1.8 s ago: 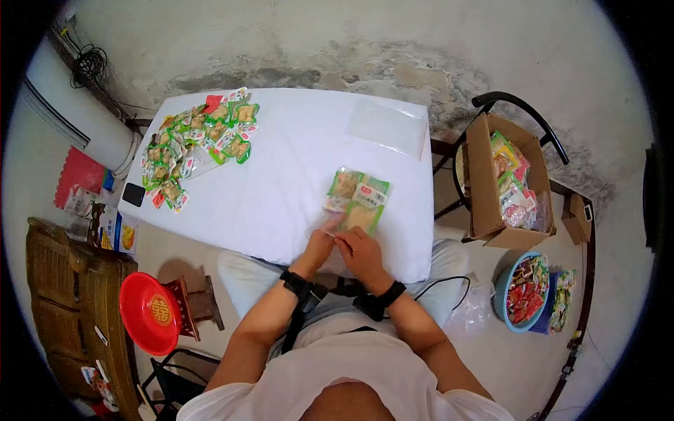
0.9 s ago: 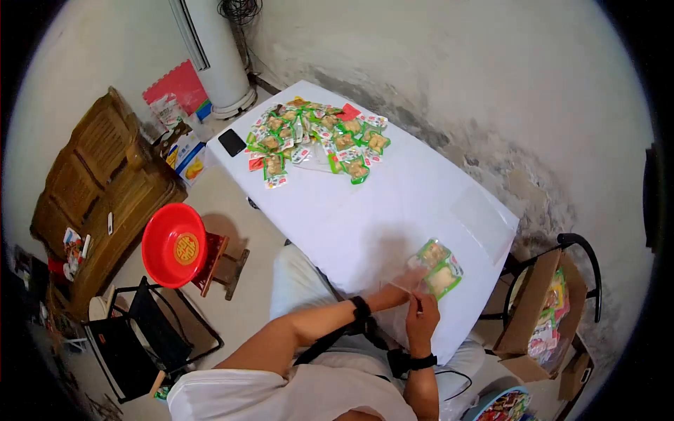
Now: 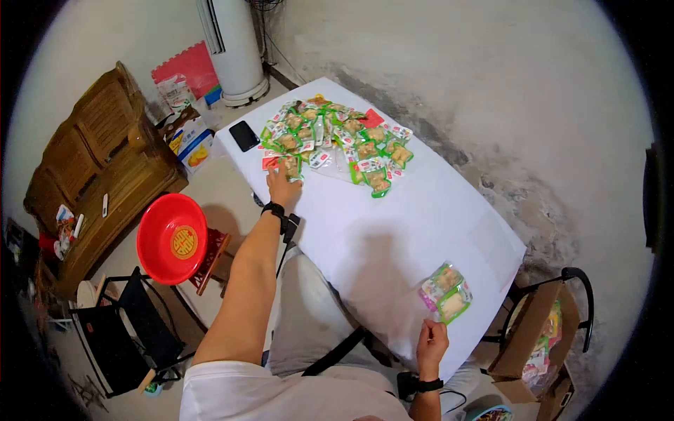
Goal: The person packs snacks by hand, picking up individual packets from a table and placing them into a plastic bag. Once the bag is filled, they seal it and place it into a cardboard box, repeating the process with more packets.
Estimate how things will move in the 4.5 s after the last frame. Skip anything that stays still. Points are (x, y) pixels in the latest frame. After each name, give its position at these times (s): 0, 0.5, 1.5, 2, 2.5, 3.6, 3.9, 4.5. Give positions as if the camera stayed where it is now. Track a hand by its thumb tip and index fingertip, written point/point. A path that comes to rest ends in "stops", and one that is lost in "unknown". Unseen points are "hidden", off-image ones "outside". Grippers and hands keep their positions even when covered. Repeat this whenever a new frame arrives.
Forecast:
green snack packet: (292, 167) (327, 188) (336, 211) stops
empty clear plastic bag: (334, 166) (334, 166) (339, 163) (353, 181) (389, 272) (422, 293) (507, 238) (494, 243)
left hand: (298, 181)/(282, 157) (326, 202)/(324, 182) (332, 179)/(330, 169) (344, 198)/(347, 192) (388, 317)/(393, 310) (379, 252)/(380, 250) (373, 250)/(373, 249) (367, 263)/(369, 256)
right hand: (426, 325)/(426, 322) (425, 322)/(425, 321) (424, 326)/(423, 323) (416, 331)/(419, 324) (409, 287)/(401, 278) (473, 283)/(467, 280) (542, 249)/(538, 244) (518, 257)/(519, 258)

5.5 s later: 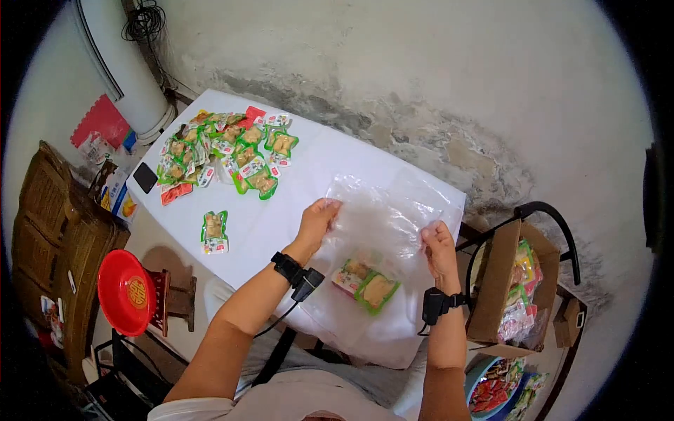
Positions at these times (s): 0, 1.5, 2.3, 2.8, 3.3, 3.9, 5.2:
empty clear plastic bag: (381, 219) (404, 203) (421, 203) (420, 203) (416, 211) stops
empty clear plastic bag: (222, 173) (222, 173) (222, 173) (222, 173) (222, 170) (278, 178) (345, 262)
left hand: (339, 203)/(343, 203) (374, 176)/(377, 179) (386, 196)/(393, 182) (386, 204)/(392, 191) (228, 172)/(214, 168) (297, 224)/(297, 202) (305, 237)/(313, 228)
right hand: (424, 229)/(427, 228) (438, 218)/(438, 215) (454, 210)/(466, 203) (446, 213)/(454, 200) (444, 220)/(449, 208) (360, 220)/(359, 213) (403, 259)/(425, 235)

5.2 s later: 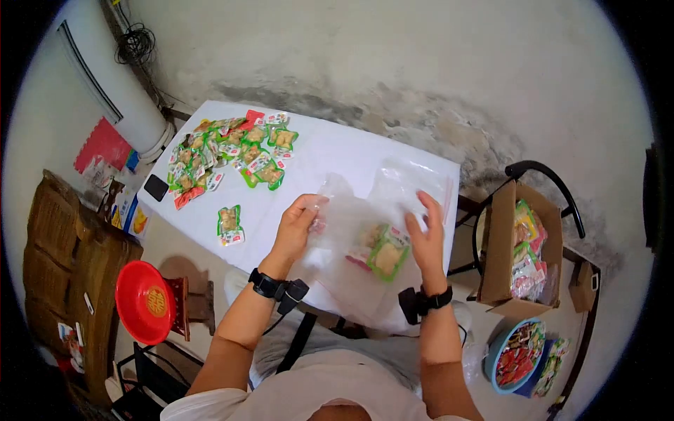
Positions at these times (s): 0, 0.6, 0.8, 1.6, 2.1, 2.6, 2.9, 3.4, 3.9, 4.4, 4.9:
empty clear plastic bag: (353, 226) (334, 219) (339, 217) (344, 243) (359, 224) (347, 254) (353, 246) (362, 257) (361, 248) (370, 239) (350, 232)
left hand: (314, 205)/(321, 197) (291, 199)/(289, 194) (276, 188)/(280, 176) (307, 204)/(319, 200) (320, 219)/(327, 215) (333, 223)/(336, 223) (303, 211)/(314, 213) (311, 219)/(318, 225) (301, 206)/(304, 203) (325, 234)/(330, 238) (303, 228)/(309, 231)
right hand: (404, 215)/(420, 192) (378, 200)/(379, 199) (386, 201)/(387, 201) (397, 198)/(394, 191) (400, 202)/(397, 201) (370, 220)/(368, 209) (391, 209)/(385, 210) (409, 216)/(401, 217) (425, 213)/(417, 213) (427, 213)/(419, 212) (407, 232)/(402, 238)

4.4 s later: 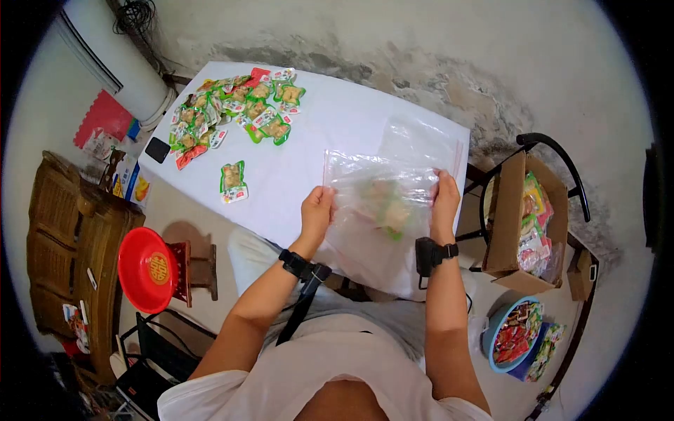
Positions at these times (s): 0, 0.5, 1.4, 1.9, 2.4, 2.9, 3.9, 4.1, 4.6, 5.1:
empty clear plastic bag: (379, 195) (358, 187) (319, 198) (326, 201) (320, 183) (318, 171) (415, 150) (418, 149) (430, 147) (425, 145)
left hand: (333, 188)/(338, 193) (310, 182)/(316, 185) (265, 189)/(250, 180) (284, 181)/(287, 184) (261, 163)/(265, 160) (290, 194)/(277, 176) (291, 205)/(282, 184) stops
right hand: (439, 171)/(430, 170) (419, 189)/(412, 195) (354, 198)/(347, 189) (368, 191)/(360, 186) (362, 180)/(356, 174) (352, 169)/(347, 157) (453, 150)/(457, 146) (457, 148)/(465, 139) (398, 135)/(405, 110) (387, 146)/(391, 124)

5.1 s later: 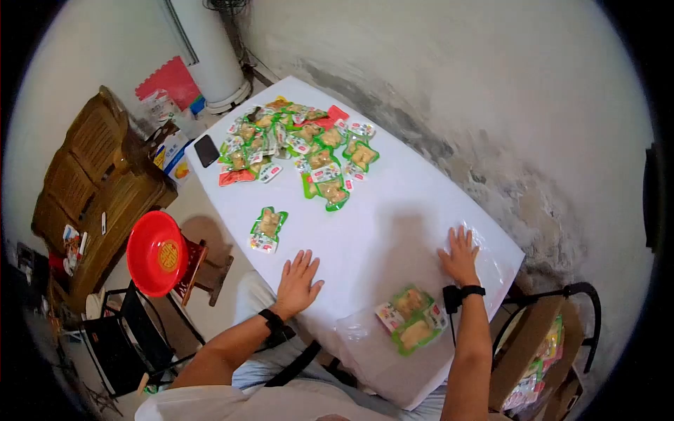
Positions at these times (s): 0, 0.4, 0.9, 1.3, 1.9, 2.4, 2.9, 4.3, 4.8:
clear plastic bag filled with snack packets: (404, 323) (404, 323) (404, 323) (403, 323) (403, 325) (399, 312) (406, 308) stops
green snack packet: (268, 228) (268, 228) (265, 228) (285, 225) (294, 229) (309, 224) stops
brown drumstick snack packet: hidden hidden hidden hidden hidden (251, 113) (251, 113) (251, 124) (278, 133)
left hand: (320, 281)/(316, 258) (320, 280)/(315, 258) (273, 247)/(259, 224) (276, 236)/(271, 214) (284, 228)/(288, 226) (300, 225)/(303, 217) (251, 185)/(253, 180) (257, 128)/(246, 125) (289, 144)/(270, 129)
right hand: (439, 252)/(453, 229) (460, 268)/(478, 252) (456, 283)/(478, 265) (411, 343)/(441, 331) (365, 369)/(412, 347) (374, 354)/(415, 331) (383, 350)/(416, 330) (375, 354)/(406, 335) (376, 348)/(407, 330)

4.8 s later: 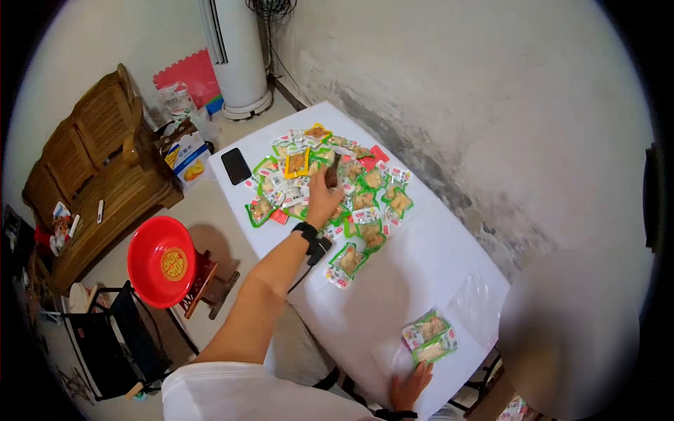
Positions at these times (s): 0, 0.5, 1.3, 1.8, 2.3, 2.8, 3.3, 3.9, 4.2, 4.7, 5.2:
clear plastic bag filled with snack packets: (424, 341) (424, 341) (424, 341) (424, 344) (427, 356) (431, 362) (432, 362) (433, 364) (433, 364) (431, 368) (435, 379)
brown drumstick snack packet: (333, 172) (393, 232) (404, 407) (420, 410) (396, 405) (421, 382) (433, 363) (437, 354) (436, 356) (410, 393) outside
left hand: (341, 185)/(324, 165) (393, 249)/(384, 214) (375, 394)/(403, 377) (386, 362)/(400, 356) (398, 374)/(401, 372) (404, 384)/(407, 384) (398, 384)/(404, 383) (398, 384)/(402, 385) (398, 386)/(401, 386) (400, 379)/(404, 377) (405, 418)/(417, 409)
right hand: (395, 375)/(424, 361) (396, 374)/(426, 361) (413, 410)/(411, 404) (423, 420)/(419, 413) (396, 413)/(394, 409) (407, 396)/(406, 389) (412, 376)/(412, 371) (425, 365)/(420, 360) (421, 369)/(416, 367) (401, 407)/(398, 406) outside

